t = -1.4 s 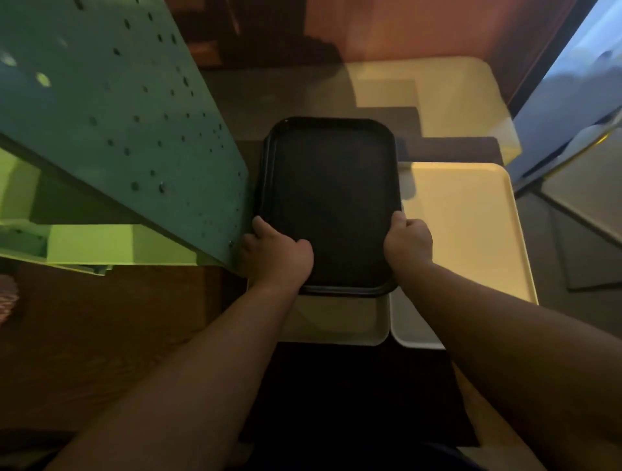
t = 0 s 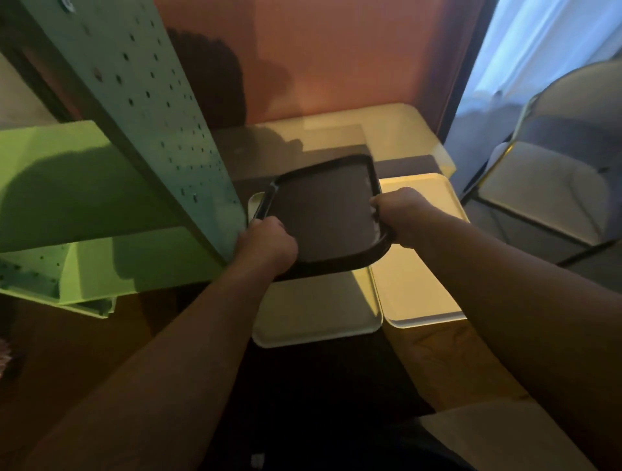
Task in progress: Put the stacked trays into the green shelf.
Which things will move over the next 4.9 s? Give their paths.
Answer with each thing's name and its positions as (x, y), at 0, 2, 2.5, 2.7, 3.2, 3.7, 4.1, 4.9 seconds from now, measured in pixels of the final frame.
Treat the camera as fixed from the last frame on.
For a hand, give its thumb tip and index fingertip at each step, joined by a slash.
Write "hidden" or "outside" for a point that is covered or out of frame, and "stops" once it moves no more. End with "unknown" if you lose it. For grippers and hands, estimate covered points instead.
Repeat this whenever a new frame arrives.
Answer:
stack of black trays: (323, 216) hidden hidden (1, 217) (56, 167) (92, 148) (66, 151) (87, 164)

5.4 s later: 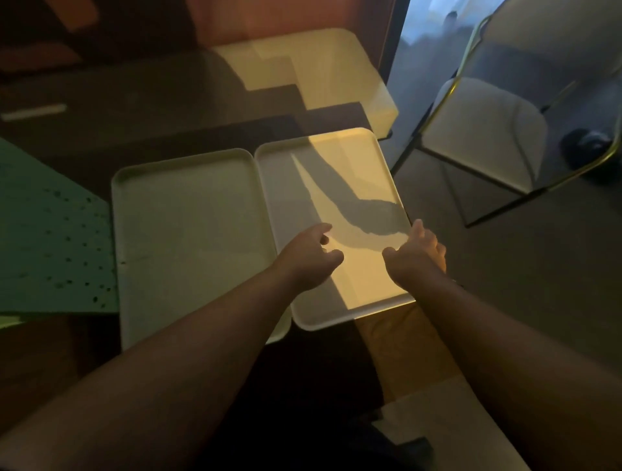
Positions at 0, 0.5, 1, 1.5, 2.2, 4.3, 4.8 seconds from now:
off-white tray: (338, 223) (361, 207) (242, 229) (191, 253) (188, 256) hidden hidden
left hand: (341, 253)/(330, 223) (337, 236)/(326, 207) (228, 242)/(191, 210) (206, 296)/(185, 269) (198, 311)/(181, 271) unknown
right hand: (387, 249)/(418, 223) (428, 208)/(426, 213) (322, 231)/(319, 235) (269, 270)/(277, 252) (277, 274)/(284, 258) unknown

